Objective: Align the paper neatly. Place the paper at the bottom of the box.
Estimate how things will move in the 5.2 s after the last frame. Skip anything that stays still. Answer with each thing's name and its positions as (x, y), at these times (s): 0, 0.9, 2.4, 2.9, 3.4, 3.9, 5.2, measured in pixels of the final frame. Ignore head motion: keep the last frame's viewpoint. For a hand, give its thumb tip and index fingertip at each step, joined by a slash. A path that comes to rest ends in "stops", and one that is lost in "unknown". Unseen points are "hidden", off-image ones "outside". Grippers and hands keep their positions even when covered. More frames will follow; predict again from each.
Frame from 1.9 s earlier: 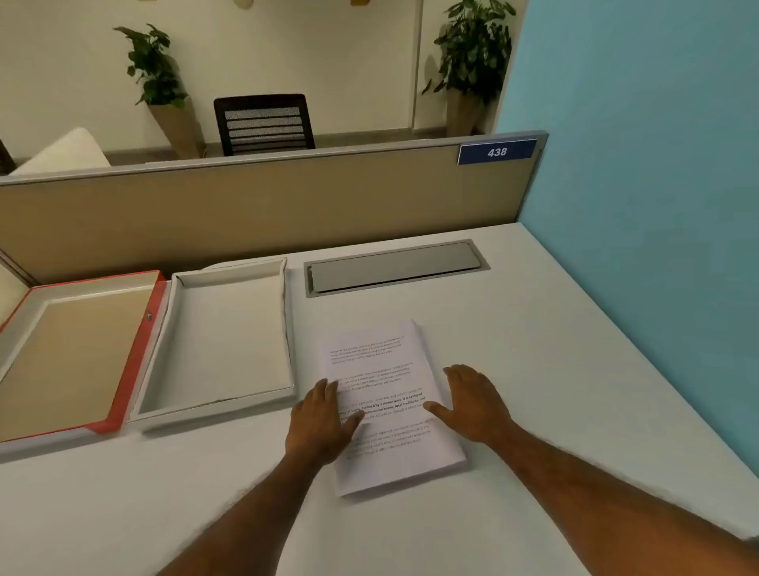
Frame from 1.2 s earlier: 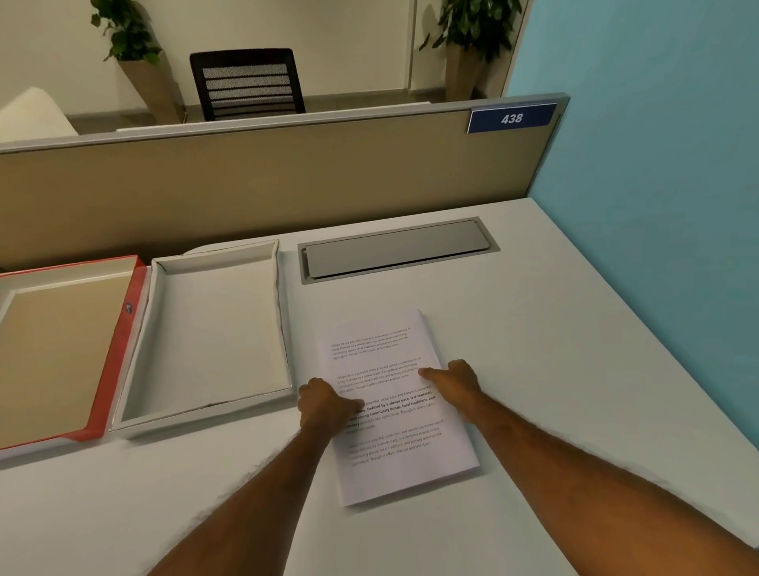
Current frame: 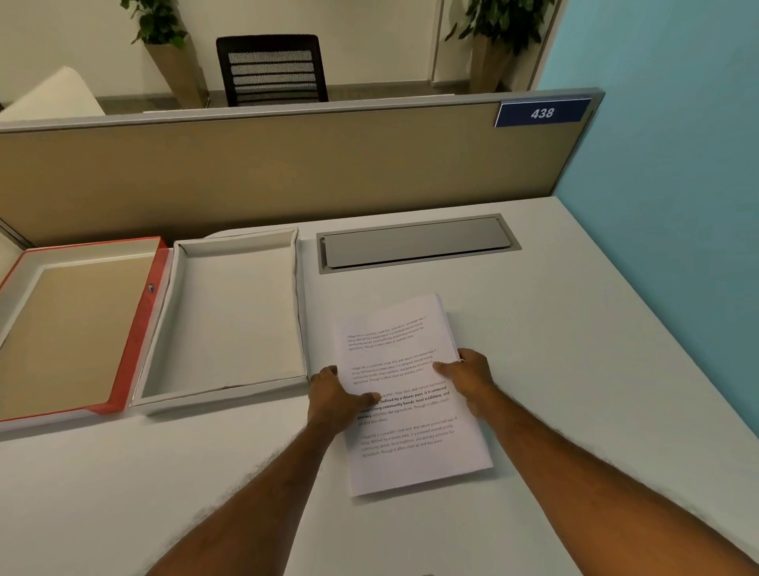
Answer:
stack of printed white paper: (409, 392) (415, 343) (411, 355) (412, 356) (402, 339) (379, 362) (231, 309)
left hand: (382, 394)/(348, 378) (375, 349)/(341, 333) (332, 295)/(343, 296) (364, 371)/(343, 349) (347, 358)/(342, 349) (321, 356)/(314, 356) (191, 304)/(182, 308)
right hand: (435, 368)/(439, 359) (454, 345)/(468, 318) (499, 276)/(476, 285) (451, 353)/(470, 331) (446, 343)/(456, 328) (422, 343)/(427, 346) (261, 292)/(273, 292)

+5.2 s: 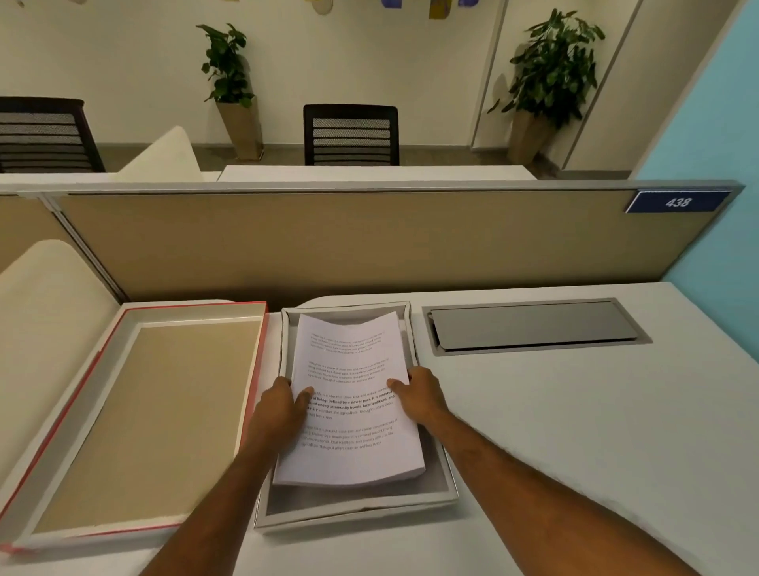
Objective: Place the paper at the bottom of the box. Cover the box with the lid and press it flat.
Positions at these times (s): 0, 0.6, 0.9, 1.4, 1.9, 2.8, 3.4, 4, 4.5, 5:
red-orange box lid: (158, 416) (158, 416) (158, 416) (158, 416) (165, 410) (168, 382) (241, 334) (312, 365) (345, 355) (353, 370)
left hand: (312, 389)/(298, 392) (329, 412)/(304, 400) (320, 441)/(295, 403) (185, 500)/(117, 459) (96, 508)/outside (38, 458)/outside (237, 502)/(217, 446) (165, 463)/(218, 450) (231, 408)/(251, 397) (265, 419)/(271, 398)
right hand: (390, 380)/(395, 378) (373, 406)/(390, 376) (367, 426)/(386, 390) (231, 504)/(271, 420) (182, 526)/(238, 464) (211, 439)/(252, 409) (203, 351)/(235, 337) (400, 370)/(383, 360) (440, 351)/(428, 355) (429, 377)/(420, 365)

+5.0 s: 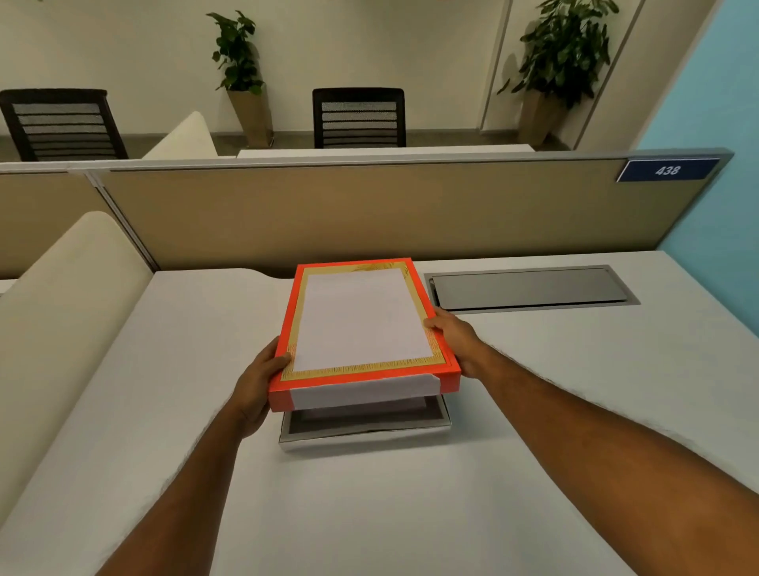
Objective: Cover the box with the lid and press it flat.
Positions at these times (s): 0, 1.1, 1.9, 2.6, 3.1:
red-orange box lid: (361, 323) (362, 343) (362, 361) (363, 351) (360, 350)
left hand: (286, 353)/(290, 338) (312, 392)/(297, 363) (346, 312)/(335, 293) (343, 363)/(331, 337) (339, 391)/(327, 360)
right hand: (426, 322)/(419, 313) (413, 363)/(432, 341) (376, 301)/(386, 280) (391, 349)/(403, 323) (387, 379)/(404, 344)

